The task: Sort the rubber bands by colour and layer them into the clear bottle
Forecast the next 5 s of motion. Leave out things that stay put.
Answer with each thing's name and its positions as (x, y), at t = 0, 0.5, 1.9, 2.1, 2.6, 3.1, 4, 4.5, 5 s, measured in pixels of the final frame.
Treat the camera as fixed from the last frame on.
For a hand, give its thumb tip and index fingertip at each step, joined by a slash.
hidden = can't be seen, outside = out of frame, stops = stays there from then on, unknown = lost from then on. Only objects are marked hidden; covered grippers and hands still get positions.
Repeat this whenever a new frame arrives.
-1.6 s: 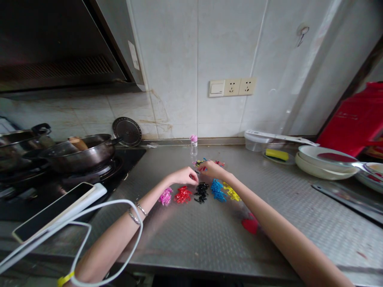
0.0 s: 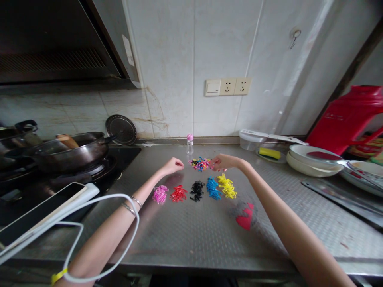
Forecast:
blue rubber band: hidden hidden (198, 166) (198, 166) (197, 168) (210, 179) hidden hidden hidden
left hand: (184, 168)/(185, 168) (200, 170)/(200, 170) (198, 168)/(198, 169) (198, 168)/(199, 169) (196, 169)/(197, 170) (209, 178)/(210, 180) (203, 169)/(202, 172) (203, 167)/(200, 170) (198, 164)/(197, 165)
right hand: (216, 170)/(211, 170) (220, 166)/(216, 165) (205, 173)/(197, 164) (202, 171)/(197, 167) (207, 169)/(204, 167) (210, 168)/(207, 167) (203, 172)/(200, 170) (202, 171)/(198, 167) (207, 168)/(202, 163)

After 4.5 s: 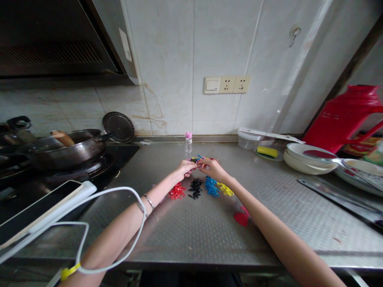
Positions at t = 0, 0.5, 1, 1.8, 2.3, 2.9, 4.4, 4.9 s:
pink rubber band: (197, 165) (195, 162) (188, 164) (157, 182) hidden hidden hidden hidden
left hand: (201, 166)/(198, 168) (196, 162)/(195, 164) (188, 165)/(187, 166) (156, 181)/(155, 183) (159, 175)/(159, 176) (169, 163)/(169, 165) (176, 163)/(177, 166) (176, 163)/(177, 166)
right hand: (200, 169)/(196, 165) (205, 166)/(200, 162) (206, 165)/(202, 164) (207, 171)/(206, 172) (210, 173)/(209, 173) (216, 165)/(214, 166) (219, 161)/(216, 158) (219, 161)/(218, 157)

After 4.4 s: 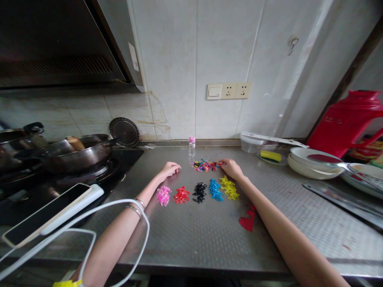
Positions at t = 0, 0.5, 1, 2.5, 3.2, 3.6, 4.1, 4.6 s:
pink rubber band: hidden hidden hidden (195, 167) (173, 177) (162, 189) hidden hidden
red rubber band: hidden hidden hidden hidden hidden (214, 170) (215, 169) (195, 172)
left hand: (180, 167)/(181, 169) (180, 167)/(181, 170) (180, 167)/(181, 169) (194, 167)/(194, 167) (172, 176)/(172, 177) (162, 190)/(163, 192) (170, 178)/(169, 180) (187, 166)/(188, 167)
right hand: (223, 166)/(220, 162) (223, 165)/(221, 161) (218, 164)/(215, 161) (220, 163)/(216, 162) (218, 170)/(215, 168) (216, 171)/(216, 170) (217, 169)/(217, 170) (197, 174)/(195, 174)

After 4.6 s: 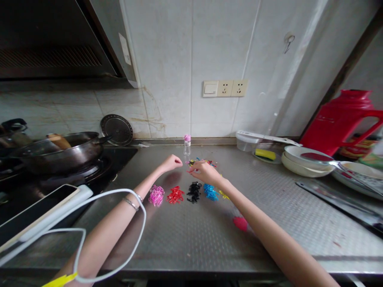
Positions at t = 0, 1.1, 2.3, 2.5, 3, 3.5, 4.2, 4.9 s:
pink rubber band: hidden (191, 167) (157, 186) (154, 190) hidden hidden hidden hidden
red rubber band: hidden hidden hidden hidden hidden (208, 160) (179, 178) hidden
left hand: (182, 165)/(183, 166) (190, 167)/(191, 168) (156, 186)/(156, 187) (154, 190)/(154, 191) (167, 176)/(164, 179) (180, 160)/(179, 162) (188, 163)/(188, 163) (186, 163)/(186, 164)
right hand: (192, 173)/(190, 173) (213, 162)/(212, 163) (217, 166)/(215, 164) (217, 165)/(215, 164) (217, 165)/(215, 163) (212, 162)/(208, 159) (184, 182)/(177, 180) (214, 163)/(210, 161)

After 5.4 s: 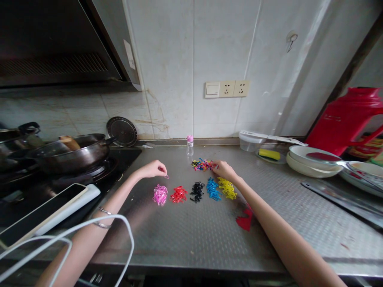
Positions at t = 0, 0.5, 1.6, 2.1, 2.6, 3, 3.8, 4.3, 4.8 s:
pink rubber band: (168, 176) (157, 188) hidden hidden hidden hidden hidden hidden hidden
pink rubber band: hidden hidden (201, 163) (199, 164) (198, 163) (203, 161) (193, 168) (160, 188) hidden
left hand: (166, 176)/(166, 176) (156, 189)/(156, 189) (199, 168)/(200, 166) (201, 168)/(200, 170) (196, 165)/(197, 164) (195, 172)/(195, 173) (180, 164)/(180, 166) (177, 164)/(176, 166) (178, 166)/(178, 168)
right hand: (214, 169)/(211, 166) (213, 167)/(210, 166) (207, 163)/(203, 159) (203, 164)/(199, 161) (202, 165)/(198, 162) (205, 163)/(202, 158) (197, 170)/(192, 166) (167, 192)/(159, 188) (191, 171)/(184, 167)

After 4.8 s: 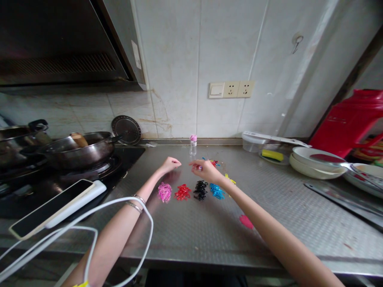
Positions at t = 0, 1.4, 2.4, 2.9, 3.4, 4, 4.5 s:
red rubber band: hidden hidden (198, 163) (203, 166) (195, 174) (184, 185) hidden
left hand: (181, 165)/(181, 166) (200, 168)/(200, 168) (197, 163)/(198, 164) (203, 167)/(204, 168) (195, 173)/(194, 174) (184, 185)/(185, 187) (186, 179)/(185, 182)
right hand: (195, 170)/(188, 166) (226, 165)/(222, 164) (217, 165)/(214, 163) (204, 172)/(201, 165) (209, 168)/(206, 163) (212, 169)/(208, 163) (216, 170)/(211, 167)

